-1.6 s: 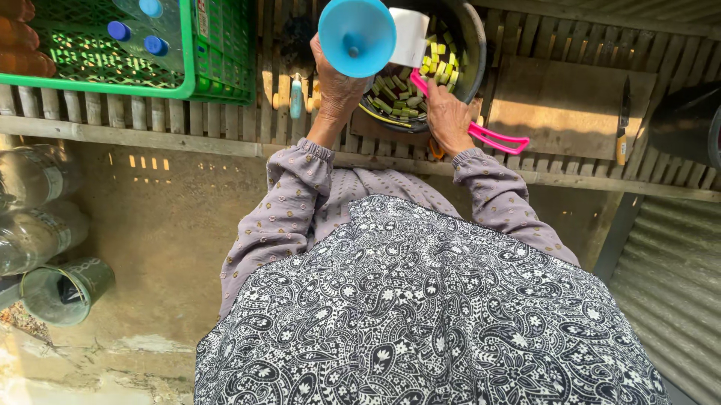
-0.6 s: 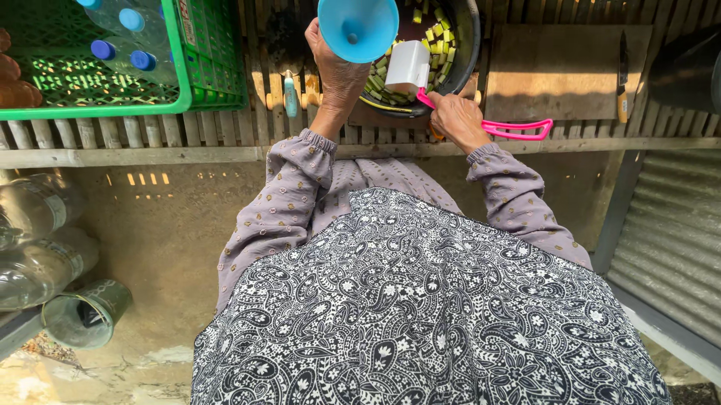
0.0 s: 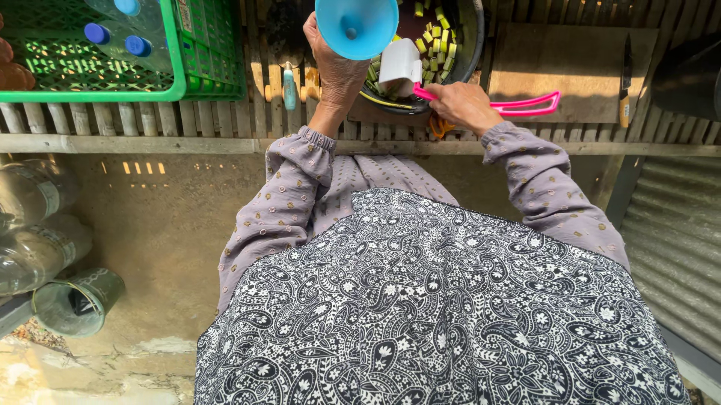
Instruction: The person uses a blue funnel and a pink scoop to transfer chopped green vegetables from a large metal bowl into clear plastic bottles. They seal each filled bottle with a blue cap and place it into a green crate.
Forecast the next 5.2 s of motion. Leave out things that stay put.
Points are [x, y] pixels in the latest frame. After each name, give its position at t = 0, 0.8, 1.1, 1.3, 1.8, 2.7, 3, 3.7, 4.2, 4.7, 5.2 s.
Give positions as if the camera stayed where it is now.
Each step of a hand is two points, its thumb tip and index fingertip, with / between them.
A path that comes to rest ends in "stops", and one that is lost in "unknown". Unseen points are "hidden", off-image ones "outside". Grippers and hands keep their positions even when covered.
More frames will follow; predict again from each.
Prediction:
blue plastic funnel: [356, 23] [361, 16] [360, 18] [361, 19] [362, 20] outside stops
white scoop with pink handle: [403, 71] [422, 53] [424, 53] [416, 62] [399, 75] outside outside outside outside outside outside
left hand: [376, 34]/[359, 21] [382, 31]/[360, 20] [382, 33]/[358, 18] [382, 32]/[358, 16] [380, 31]/[360, 19] [390, 8]/[373, 4] [393, 7]/[375, 3] stops
right hand: [429, 99]/[427, 90] [436, 103]/[440, 88] [436, 105]/[441, 89] [431, 110]/[436, 93] [429, 123]/[430, 112] [508, 44]/[494, 6] [472, 35]/outside [456, 49]/outside [466, 44]/[457, 1] [459, 53]/[457, 1] [457, 54]/[455, 5]

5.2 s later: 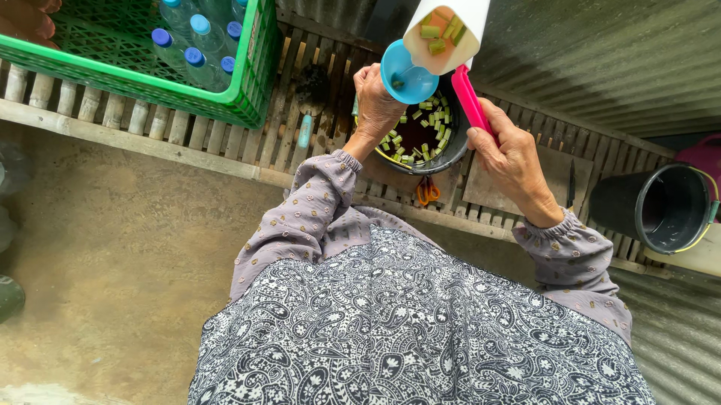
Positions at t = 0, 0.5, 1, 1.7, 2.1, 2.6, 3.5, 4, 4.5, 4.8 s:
blue plastic funnel: [408, 74] [408, 74] [409, 76] [410, 77] [410, 78] [410, 79] [412, 79] [399, 76] [392, 89] [392, 90]
white scoop with pink handle: [449, 45] [452, 47] [451, 49] [453, 51] [452, 53] [451, 53] [452, 54] [469, 78] [423, 117] [406, 132]
left hand: [420, 86]/[407, 80] [419, 86]/[407, 81] [419, 87]/[407, 82] [420, 89]/[408, 83] [422, 88]/[408, 81] [421, 90]/[408, 80] [422, 88]/[409, 82] [409, 93]/[397, 81] [407, 104]/[390, 83] [403, 102]/[390, 86]
right hand: [471, 131]/[474, 97] [472, 133]/[476, 97] [473, 134]/[475, 100] [473, 137]/[477, 101] [473, 137]/[476, 101] [470, 138]/[475, 102] [472, 137]/[476, 103] [479, 142]/[476, 120] [428, 163]/[430, 155] [426, 174]/[423, 168]

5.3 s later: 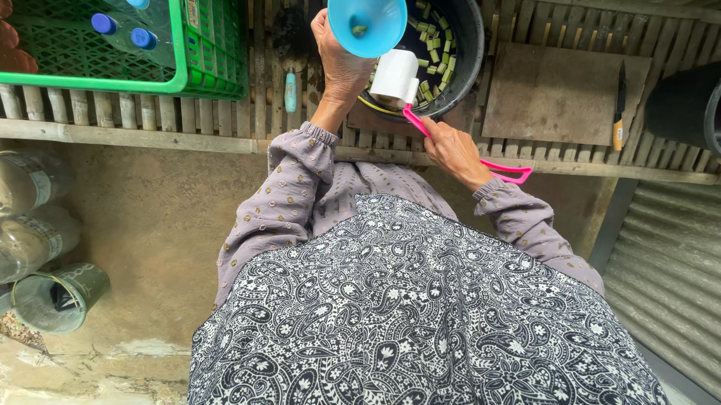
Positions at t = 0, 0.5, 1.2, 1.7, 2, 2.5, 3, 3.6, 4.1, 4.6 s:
blue plastic funnel: [367, 21] [362, 16] outside stops
white scoop with pink handle: [397, 83] [409, 87] outside outside outside stops
left hand: [384, 34]/[363, 16] [379, 30]/[365, 16] [394, 19]/[378, 11] stops
right hand: [428, 136]/[422, 121] [438, 130]/[429, 118] [511, 68]/[504, 27] [472, 65]/[464, 20] [463, 71]/[457, 24] stops

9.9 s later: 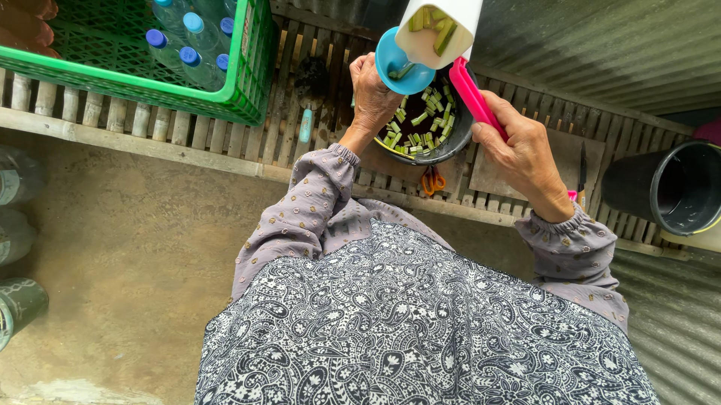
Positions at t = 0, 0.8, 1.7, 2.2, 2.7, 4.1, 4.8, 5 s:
blue plastic funnel: [403, 65] [404, 65] [391, 62] [389, 68] [390, 67] [400, 55] [397, 63] [397, 62]
white scoop with pink handle: [444, 36] [444, 36] [475, 59] [423, 106] [426, 106] [453, 15] [434, 26] [434, 26]
left hand: [417, 77]/[402, 72] [417, 78]/[403, 72] [409, 81]/[393, 71] [404, 87]/[392, 74] [404, 83]/[391, 73] [411, 74]/[401, 65] stops
right hand: [474, 128]/[477, 92] [474, 127]/[478, 90] [482, 127]/[482, 101] [437, 148]/[436, 144] [441, 151]/[440, 145] [484, 117]/[485, 82] [463, 124]/[470, 86] [464, 124]/[469, 86]

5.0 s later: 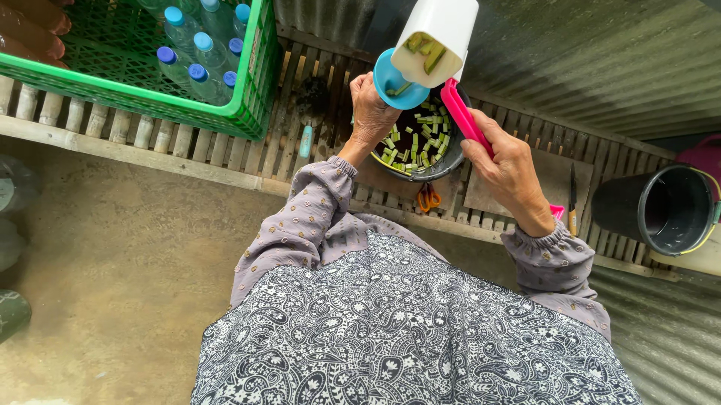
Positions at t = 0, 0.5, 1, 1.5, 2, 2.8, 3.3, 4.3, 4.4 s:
blue plastic funnel: [399, 83] [400, 84] [400, 83] [401, 84] [400, 84] [399, 88] [397, 83] [368, 94] [371, 93]
white scoop with pink handle: [437, 52] [436, 51] [440, 50] [438, 53] [431, 56] [433, 59] [475, 52] [412, 124] [419, 122]
left hand: [412, 92]/[402, 89] [413, 94]/[403, 89] [414, 95]/[402, 91] [413, 93]/[402, 91] [414, 95]/[403, 89] [410, 94]/[401, 90] [410, 99]/[398, 86] [394, 109]/[359, 85] [394, 106]/[359, 83]
right hand: [465, 143]/[469, 107] [460, 144]/[467, 108] [462, 143]/[469, 108] [460, 145]/[466, 110] [457, 149]/[460, 115] [457, 148]/[462, 112] [479, 141]/[486, 104] [427, 159]/[424, 150] [434, 160]/[430, 148]

